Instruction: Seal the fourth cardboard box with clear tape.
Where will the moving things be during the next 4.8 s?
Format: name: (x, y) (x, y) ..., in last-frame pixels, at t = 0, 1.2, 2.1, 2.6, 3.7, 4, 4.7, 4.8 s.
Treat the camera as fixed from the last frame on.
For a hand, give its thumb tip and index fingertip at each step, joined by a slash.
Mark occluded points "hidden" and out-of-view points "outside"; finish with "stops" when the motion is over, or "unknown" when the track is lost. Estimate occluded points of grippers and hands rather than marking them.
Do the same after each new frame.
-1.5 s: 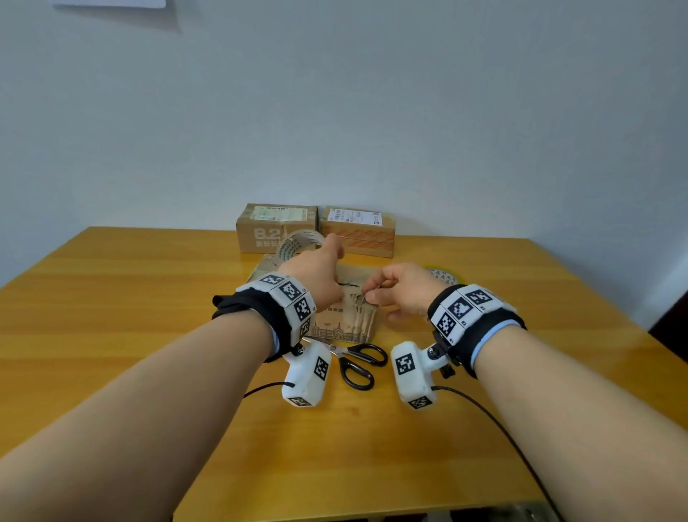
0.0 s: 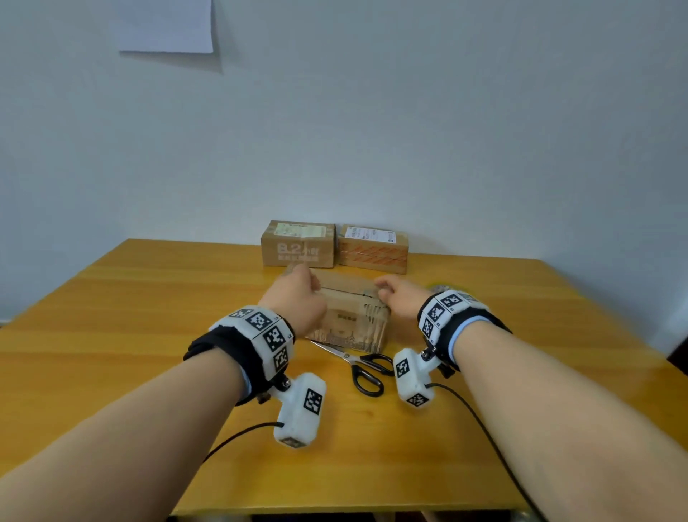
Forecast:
brown cardboard box with black lettering: (346, 312) (334, 312) (339, 322) (339, 322) (339, 322) (339, 322) (321, 320) (320, 321)
clear tape roll with green-printed core: hidden (286, 305) (311, 263) (349, 311) (333, 306) stops
left hand: (314, 302)/(319, 288) (290, 281)/(293, 277) (305, 224)/(302, 223) (307, 251)/(295, 254) (292, 274)/(295, 283) (298, 279)/(300, 287) (291, 305)/(279, 298) (294, 305)/(285, 300)
right hand: (379, 289)/(374, 280) (342, 305)/(341, 321) (299, 264)/(304, 270) (304, 268)/(325, 299) (303, 298)/(325, 299) stops

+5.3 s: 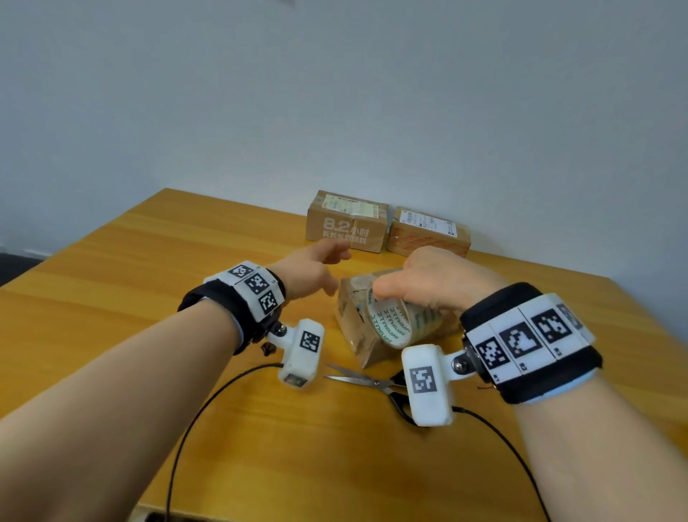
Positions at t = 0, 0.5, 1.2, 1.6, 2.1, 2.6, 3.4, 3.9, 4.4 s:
brown cardboard box with black lettering: (382, 317) (388, 333) (387, 314) (406, 305) (410, 302) (413, 291) (418, 304) (413, 294) (418, 297)
clear tape roll with green-printed core: (404, 314) (393, 314) (415, 348) (420, 369) (416, 372) (372, 347) (373, 344) (358, 318) (375, 330)
black-handled scissors: (383, 386) (383, 386) (383, 386) (383, 386) (383, 386) (383, 386) (424, 388) (431, 310) (442, 307)
left hand: (333, 292)/(349, 246) (385, 354)/(368, 242) (376, 345)/(363, 274) (378, 341)/(368, 272) (378, 341)/(379, 275) (357, 297)/(380, 271) (376, 310)/(356, 320) (357, 300)/(349, 300) (370, 301)/(367, 310)
right hand: (370, 289)/(396, 302) (354, 272)/(400, 308) (392, 291)/(386, 273) (396, 316)/(406, 342) (391, 324)/(399, 344) (407, 328)/(395, 315) (457, 410)/(454, 391) (457, 330)/(431, 306) (455, 332)/(444, 317)

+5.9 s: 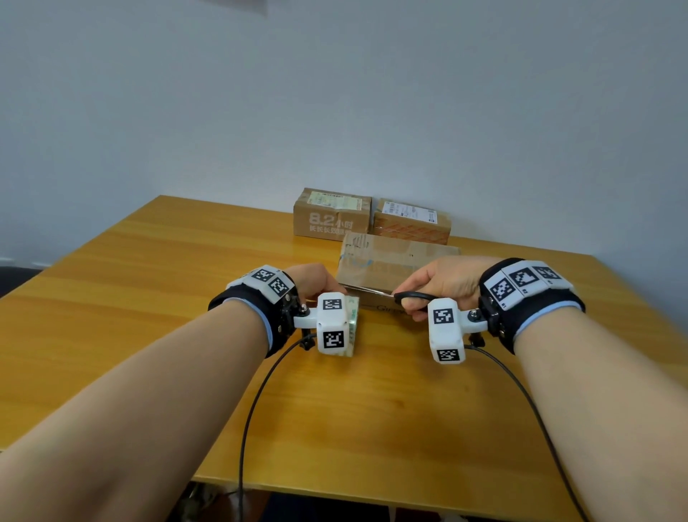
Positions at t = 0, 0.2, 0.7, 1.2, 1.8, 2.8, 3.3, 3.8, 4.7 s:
brown cardboard box with black lettering: (392, 269) (386, 274) (386, 274) (386, 274) (374, 273) (381, 270) (384, 272) (361, 295) (408, 336)
clear tape roll with green-printed core: (342, 323) (330, 325) (318, 316) (306, 315) (306, 316) (301, 315) (299, 317) (292, 316) (395, 267)
black-handled scissors: (393, 296) (395, 300) (374, 331) (359, 353) stops
left hand: (342, 300)/(341, 300) (333, 305)/(330, 309) (320, 297)/(320, 299) (307, 299)/(306, 299) (304, 300)/(304, 300) (301, 300)/(300, 301) (298, 302)/(298, 301) (292, 285)/(289, 288) (391, 242)/(377, 258)
right hand: (407, 312)/(395, 305) (406, 316)/(397, 309) (380, 350)/(380, 324) (337, 263)/(344, 263) (341, 281)/(341, 270) (316, 277)/(337, 264) (343, 286)/(348, 245) (344, 296)/(361, 270) (393, 274)/(392, 283)

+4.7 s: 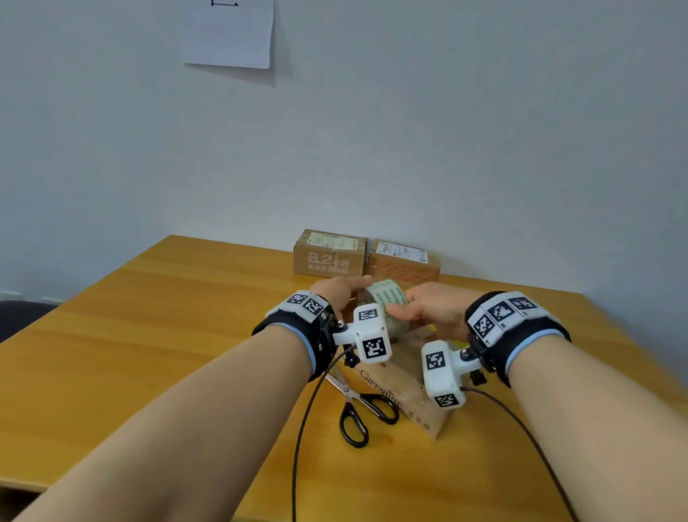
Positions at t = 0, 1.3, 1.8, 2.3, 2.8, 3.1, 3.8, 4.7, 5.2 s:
brown cardboard box with black lettering: (406, 379) (406, 379) (406, 379) (406, 379) (399, 373) (399, 355) (392, 353) (408, 361) (414, 364)
clear tape roll with green-printed core: (384, 307) (400, 322) (400, 326) (401, 326) (401, 327) (395, 303) (418, 323) (466, 376) (486, 414)
right hand: (382, 312)/(382, 321) (374, 276)/(390, 293) (386, 286)/(389, 297) (385, 286)/(390, 301) (379, 288)/(390, 306) (376, 270)/(386, 288) (404, 282)/(407, 303) (436, 327)/(452, 350) (460, 355)/(485, 380)

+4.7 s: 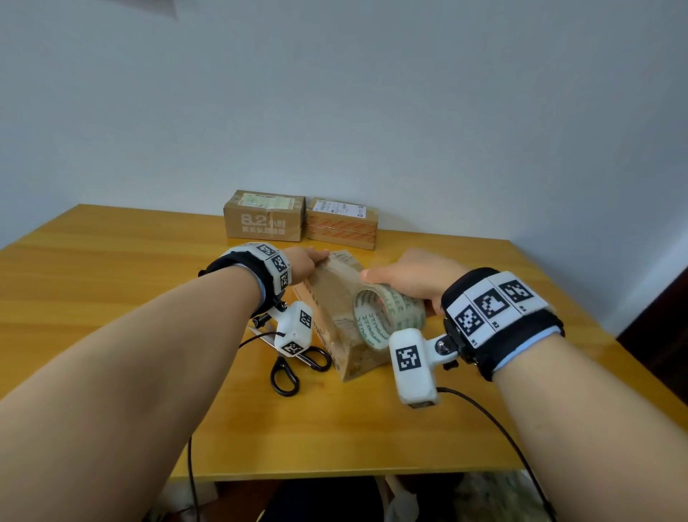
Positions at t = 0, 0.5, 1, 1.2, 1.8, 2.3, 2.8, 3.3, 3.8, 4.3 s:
brown cardboard box with black lettering: (342, 312) (348, 315) (348, 312) (349, 315) (352, 314) (352, 293) (350, 282) (349, 287) (354, 266) (361, 260)
clear tape roll with green-printed core: (388, 316) (405, 349) (400, 375) (400, 374) (402, 376) (390, 355) (376, 345) (377, 282) (365, 182) (375, 175)
left hand: (304, 264)/(324, 250) (317, 260)/(323, 253) (313, 260)/(328, 250) (309, 269)/(333, 251) (364, 335)/(348, 275) (362, 330)/(365, 287) (348, 316)/(366, 301) (340, 278)/(363, 263) (333, 215)/(349, 214) (392, 240)/(337, 141)
right hand: (358, 272)/(376, 295) (381, 298)/(404, 318) (376, 323)/(396, 340) (377, 326)/(395, 338) (376, 325)/(398, 337) (371, 307)/(388, 332) (359, 293)/(368, 331) (371, 253)/(363, 263) (376, 156)/(372, 168) (387, 148)/(371, 171)

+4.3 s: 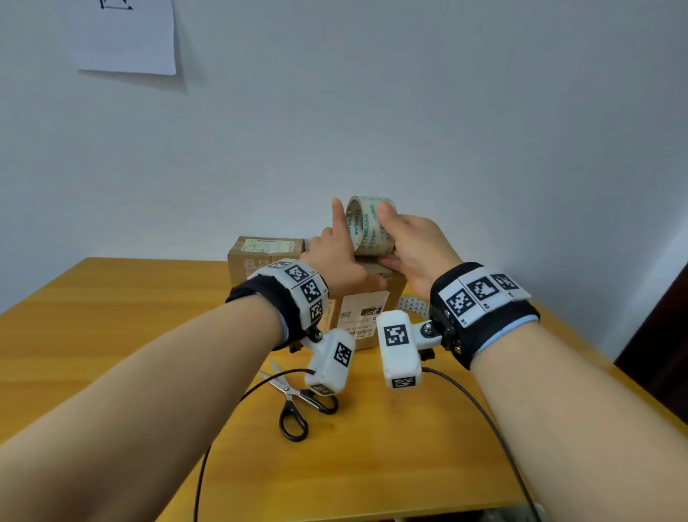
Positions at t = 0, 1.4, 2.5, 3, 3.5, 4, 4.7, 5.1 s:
brown cardboard box with black lettering: (363, 303) (355, 312) (362, 310) (362, 307) (365, 305) (352, 343) (351, 352) (352, 357)
clear tape roll with green-printed core: (371, 226) (386, 246) (394, 316) (378, 328) (378, 330) (353, 299) (343, 297) (349, 303)
left hand: (391, 282)/(334, 196) (375, 254)/(364, 247) (380, 261)/(380, 236) (371, 278)/(381, 241) (386, 264)/(375, 254) (335, 254)/(324, 274) (322, 317)/(329, 275) (329, 332)/(332, 286)
right hand: (380, 203)/(367, 222) (394, 208)/(386, 232) (386, 270)/(386, 301) (360, 283)/(371, 309) (363, 282)/(370, 314) (353, 279)/(344, 289) (341, 303)/(334, 303) (349, 303)/(343, 305)

